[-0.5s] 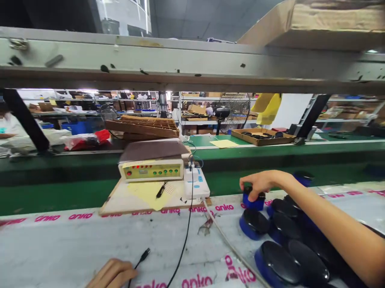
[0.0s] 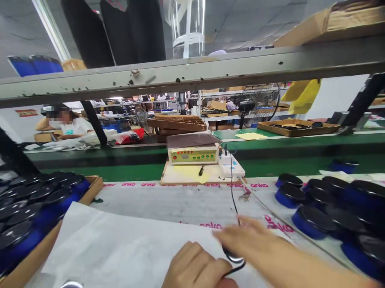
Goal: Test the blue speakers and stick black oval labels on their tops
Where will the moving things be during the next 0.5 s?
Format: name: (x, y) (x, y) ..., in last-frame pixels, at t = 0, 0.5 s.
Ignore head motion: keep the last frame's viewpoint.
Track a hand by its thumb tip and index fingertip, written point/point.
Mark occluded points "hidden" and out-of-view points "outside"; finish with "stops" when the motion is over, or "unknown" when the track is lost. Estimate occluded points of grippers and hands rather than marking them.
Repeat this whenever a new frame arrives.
white sheet of black oval labels: (156, 252) (191, 276)
right hand: (244, 274)/(215, 225) (341, 245)/(336, 239)

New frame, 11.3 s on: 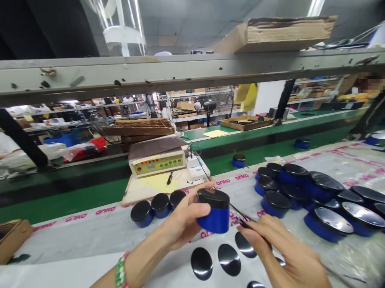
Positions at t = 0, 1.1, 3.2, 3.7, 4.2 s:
black test cable with plug: (244, 223) (215, 236) hidden hidden (209, 228)
blue speaker with black top: (214, 210) (183, 228) (174, 239) (172, 230) (175, 236)
left hand: (214, 208)/(216, 188) (200, 252)/(184, 204) (166, 215)/(183, 203) (174, 233)/(179, 203) (175, 266)/(178, 209)
right hand: (241, 231)/(238, 237) (218, 242)/(215, 246) unknown

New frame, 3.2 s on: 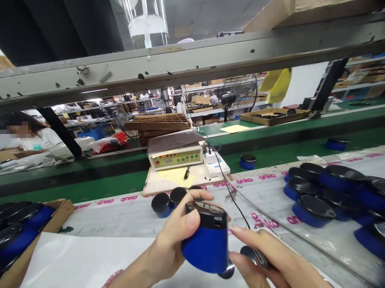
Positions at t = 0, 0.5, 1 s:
blue speaker with black top: (205, 237) (203, 227) (208, 235)
left hand: (196, 211)/(210, 200) (207, 232)/(207, 200) (212, 267)/(207, 206)

